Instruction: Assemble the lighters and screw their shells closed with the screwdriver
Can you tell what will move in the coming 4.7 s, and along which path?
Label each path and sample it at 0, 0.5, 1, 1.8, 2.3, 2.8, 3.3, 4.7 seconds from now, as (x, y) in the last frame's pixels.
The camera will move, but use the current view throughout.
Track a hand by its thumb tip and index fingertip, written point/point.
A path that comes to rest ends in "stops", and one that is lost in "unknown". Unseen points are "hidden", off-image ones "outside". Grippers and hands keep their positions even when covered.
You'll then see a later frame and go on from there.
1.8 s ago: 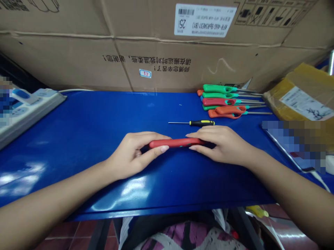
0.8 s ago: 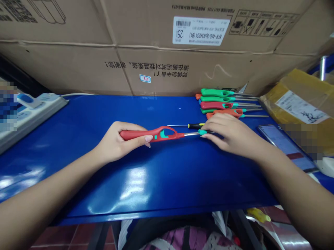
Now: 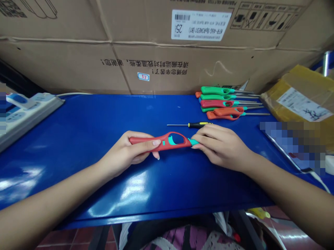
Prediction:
red utility lighter with teal trim: (164, 142) (167, 148) (165, 146) (177, 144) (180, 146) (183, 146) (189, 148) (186, 149)
black and yellow screwdriver: (193, 125) (193, 125) (193, 125) (193, 125) (193, 125) (201, 117) (214, 111) (202, 127)
tiny silver screw: (179, 107) (179, 107) (179, 107) (179, 107) (179, 107) (180, 105) (182, 122) (150, 149)
left hand: (163, 141)/(158, 158) (166, 151)/(162, 162) (164, 151)/(164, 154) (160, 150)/(163, 139) (159, 149)/(164, 142) (163, 154)/(169, 142) (171, 161)/(174, 146) (161, 150)/(166, 151)
right hand: (196, 146)/(193, 144) (196, 149)/(193, 152) (192, 150)/(191, 147) (199, 144)/(199, 141) (201, 129)/(201, 122) (201, 121)/(199, 115) (217, 105)/(214, 108) (215, 116)/(205, 117)

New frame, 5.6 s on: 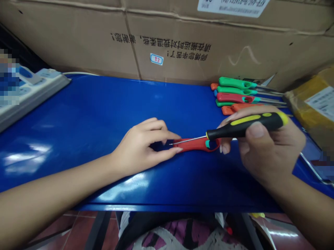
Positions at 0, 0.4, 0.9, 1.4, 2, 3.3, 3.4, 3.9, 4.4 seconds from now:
red utility lighter with teal trim: (201, 144) (205, 144) (216, 149) stops
black and yellow screwdriver: (232, 129) (255, 116) hidden (250, 126) (242, 126) (244, 129) (244, 128) (241, 128) (238, 128)
tiny silver screw: (171, 144) (200, 142) (230, 161) (204, 154) (201, 154) (202, 155) stops
left hand: (181, 149)/(182, 140) (182, 155)/(188, 141) (192, 158)/(198, 146) stops
right hand: (245, 124)/(234, 118) (287, 92)/(256, 102) unknown

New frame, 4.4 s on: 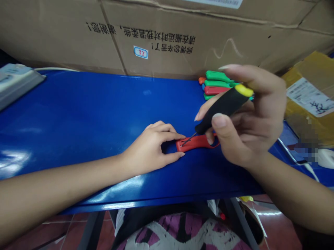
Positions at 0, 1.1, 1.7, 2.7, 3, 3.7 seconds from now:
right hand: (208, 126)/(235, 73) (201, 128)/(224, 80) (206, 126)/(216, 79) (226, 121)/(228, 69) (222, 123)/(230, 71) (213, 126)/(228, 88)

